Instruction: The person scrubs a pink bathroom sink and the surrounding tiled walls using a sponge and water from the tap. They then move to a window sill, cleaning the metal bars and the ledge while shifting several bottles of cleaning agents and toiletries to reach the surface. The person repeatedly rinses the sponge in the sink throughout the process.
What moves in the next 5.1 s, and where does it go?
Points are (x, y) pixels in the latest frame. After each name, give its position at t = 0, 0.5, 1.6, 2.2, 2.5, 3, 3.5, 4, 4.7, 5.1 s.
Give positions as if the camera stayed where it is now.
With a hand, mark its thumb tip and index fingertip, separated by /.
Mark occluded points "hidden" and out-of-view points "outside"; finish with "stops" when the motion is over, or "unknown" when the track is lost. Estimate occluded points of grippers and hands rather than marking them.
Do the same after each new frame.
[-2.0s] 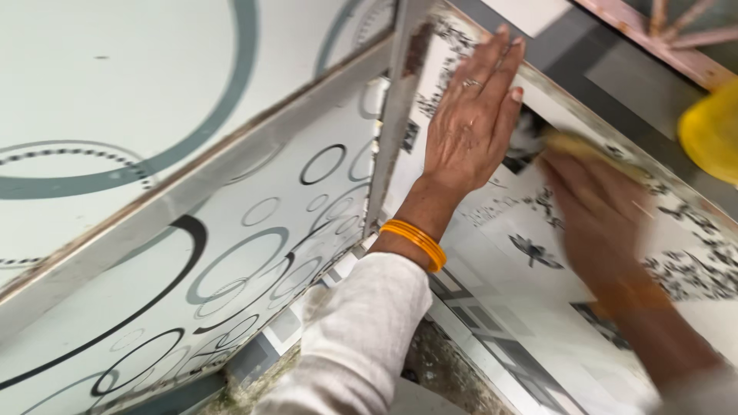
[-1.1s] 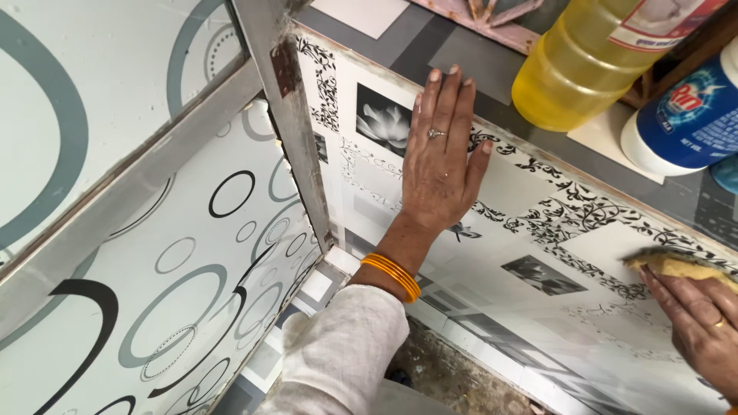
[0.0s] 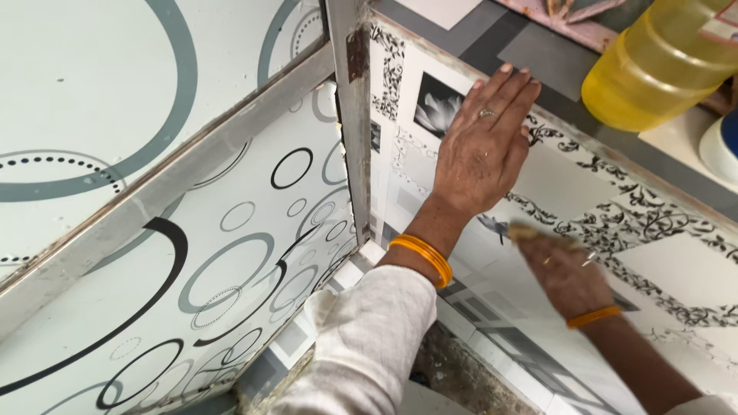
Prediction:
yellow-green scrub sponge: (530, 233) (459, 193) (392, 126) (414, 102) (424, 147) (500, 13) (604, 136) outside outside outside
left hand: (519, 131)/(535, 85) (443, 118)/(449, 91) (331, 125)/(341, 112) (361, 112)/(366, 92) (371, 110)/(374, 83) (452, 43)/(445, 14) (529, 107)/(528, 61) (616, 193)/(606, 122) outside outside
right hand: (552, 255)/(525, 233) (474, 212)/(461, 192) (397, 150)/(381, 127) (424, 143)/(411, 126) (430, 166)/(417, 146) (464, 75)/(473, 16) (565, 179)/(559, 149) outside/(689, 402) outside outside

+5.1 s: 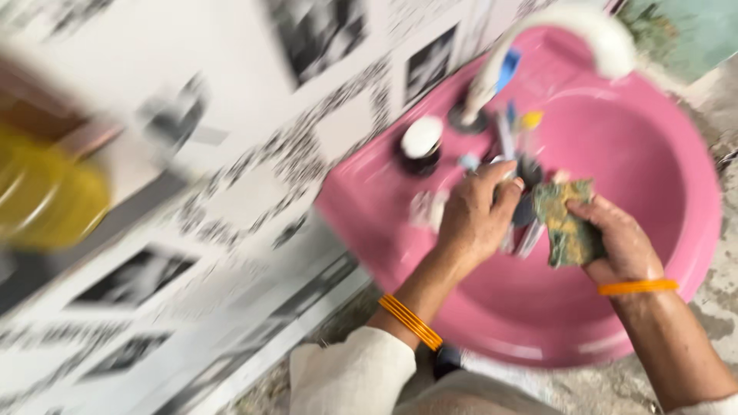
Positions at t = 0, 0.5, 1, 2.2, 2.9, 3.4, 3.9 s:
yellow-green scrub sponge: (568, 221) (576, 207) (579, 180) hidden hidden (569, 199) hidden
blue tap handle: (505, 69) (505, 69) (505, 69) (513, 67) (517, 68) stops
left hand: (518, 181)/(509, 160) (636, 77)/(599, 69) (604, 81)/(588, 81) (518, 102)/(518, 97) (510, 107)/(515, 104) (523, 121)/(530, 120) (552, 122)/(579, 131)
right hand: (573, 205)/(559, 190) (585, 177)/(570, 179) (579, 152)/(564, 150) (512, 54)/(522, 49) (524, 81)/(534, 77) (569, 157)/(560, 160) (589, 106)/(582, 130)

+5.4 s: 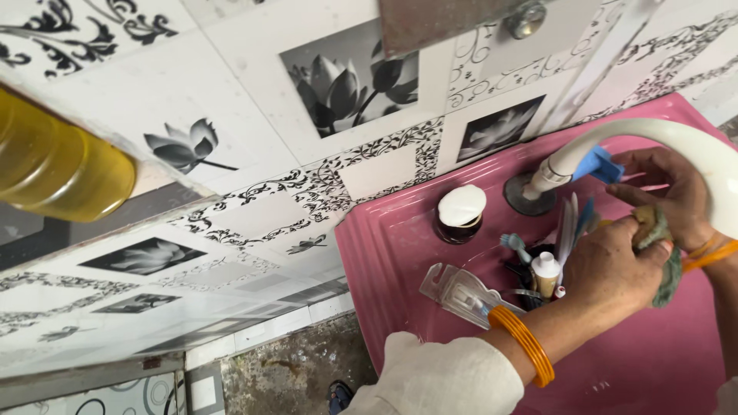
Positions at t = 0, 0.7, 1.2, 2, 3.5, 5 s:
yellow-green scrub sponge: (655, 244) (593, 248) (536, 265) outside outside outside
blue tap handle: (598, 166) (593, 152) (593, 152) hidden hidden hidden
left hand: (673, 246)/(647, 236) (597, 255)/(576, 237) (533, 260)/(521, 247) outside outside outside
right hand: (614, 189)/(619, 162) (625, 153)/(621, 151) (580, 275)/(604, 238) outside outside outside

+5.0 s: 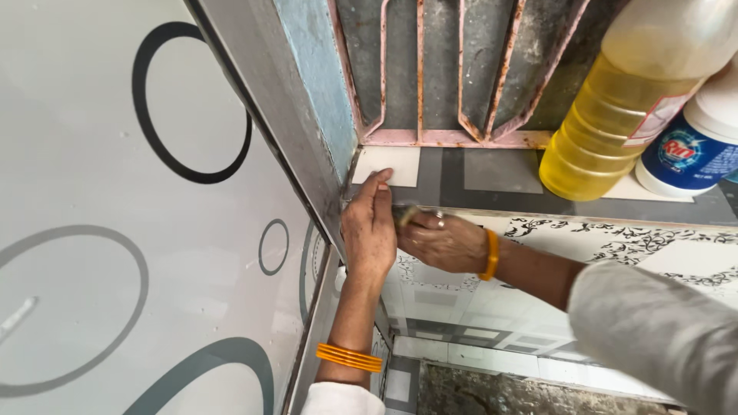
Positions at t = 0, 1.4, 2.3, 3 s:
yellow-green scrub sponge: (406, 216) (659, 267) (678, 228) (461, 159)
red-capped clear bottle of yellow liquid: (628, 98) (628, 98) (620, 65) (377, 103)
left hand: (379, 187)/(386, 174) (517, 261)/(543, 224) (667, 153)/(571, 107) (432, 159)/(364, 143)
right hand: (430, 214)/(416, 213) (664, 292)/(622, 274) (702, 264)/(699, 228) (435, 200)/(434, 177)

